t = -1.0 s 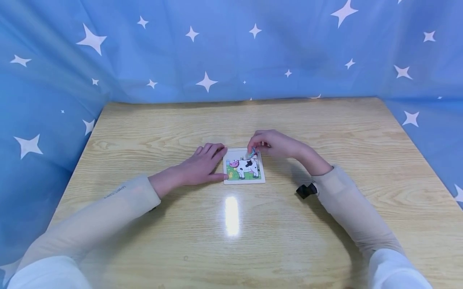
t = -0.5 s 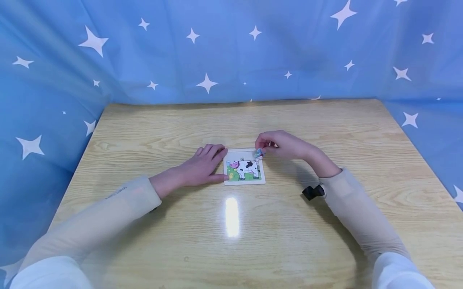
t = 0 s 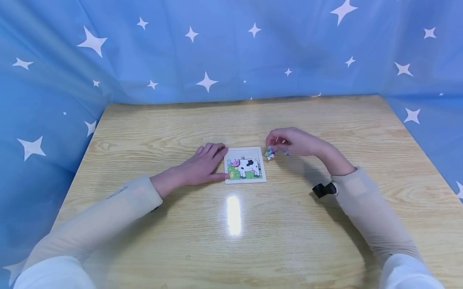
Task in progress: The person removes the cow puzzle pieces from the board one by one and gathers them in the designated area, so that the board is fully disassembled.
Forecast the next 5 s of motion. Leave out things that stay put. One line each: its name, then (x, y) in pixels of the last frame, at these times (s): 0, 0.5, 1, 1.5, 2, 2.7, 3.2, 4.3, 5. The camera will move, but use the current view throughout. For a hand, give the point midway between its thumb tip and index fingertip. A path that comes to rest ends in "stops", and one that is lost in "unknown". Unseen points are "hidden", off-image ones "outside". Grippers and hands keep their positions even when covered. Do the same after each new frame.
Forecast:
blue sky corner puzzle piece: (270, 153) (279, 151) (288, 150) (296, 150) (303, 149) (310, 148) stops
right hand: (276, 148) (283, 146) (293, 144) (300, 144) (308, 143) (313, 143) (314, 142) (313, 142) (301, 145)

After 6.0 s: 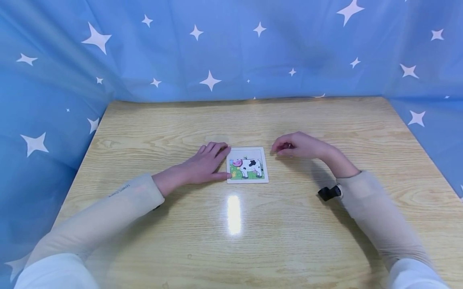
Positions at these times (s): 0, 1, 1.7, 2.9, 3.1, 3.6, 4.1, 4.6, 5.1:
right hand: (280, 154) (259, 159) (249, 162) (245, 167) (246, 167) (246, 168) (245, 167) stops

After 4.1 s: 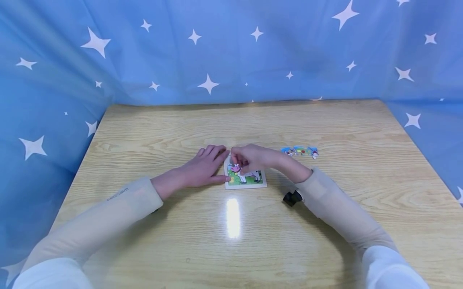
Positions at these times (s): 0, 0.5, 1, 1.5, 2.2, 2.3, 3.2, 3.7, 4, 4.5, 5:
pink cow head puzzle piece: (234, 168) (234, 167) (234, 167) (236, 164) (245, 165) (247, 164) (268, 163) (280, 162) (286, 161) (290, 162) (292, 163)
right hand: (243, 169) (242, 170) (241, 168) (243, 165) (253, 163) (255, 163) (275, 161) (287, 160) (292, 159) (297, 159) (300, 161)

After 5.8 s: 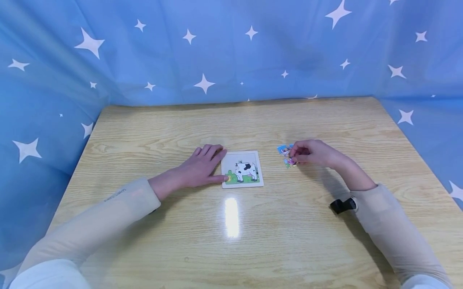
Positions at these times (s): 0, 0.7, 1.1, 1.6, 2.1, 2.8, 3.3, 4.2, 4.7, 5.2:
white cow torso puzzle piece: (242, 167) (242, 167) (242, 167) (242, 167) (242, 167) (242, 167) (241, 168) (241, 167) (244, 165) (255, 163)
right hand: (298, 159) (282, 164) (273, 165) (263, 166) (254, 166) (247, 166) (247, 168) (246, 165) (250, 161) (261, 158)

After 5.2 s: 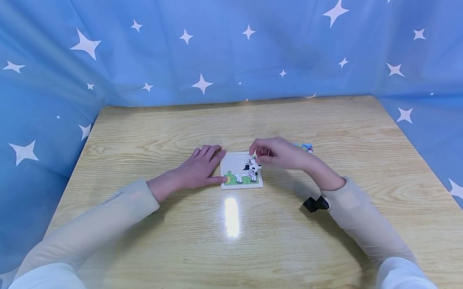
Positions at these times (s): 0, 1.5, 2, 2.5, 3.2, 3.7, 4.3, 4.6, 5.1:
white cow torso puzzle piece: (253, 163) (292, 161) (299, 160) stops
right hand: (260, 158) (298, 152) (305, 153) (306, 154) (308, 156) (298, 158) (273, 166) (266, 168) (259, 170)

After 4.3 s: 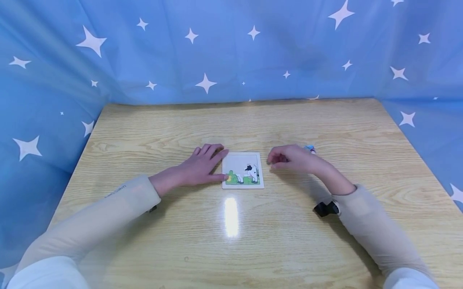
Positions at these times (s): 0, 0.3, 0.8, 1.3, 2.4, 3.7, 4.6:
black-spotted cow rump puzzle piece: (252, 168) (252, 168) (252, 168) (251, 168) (251, 168) (287, 165) (306, 162)
right hand: (276, 167) (268, 169) (261, 170) (258, 171) (258, 166) (293, 162) (311, 157)

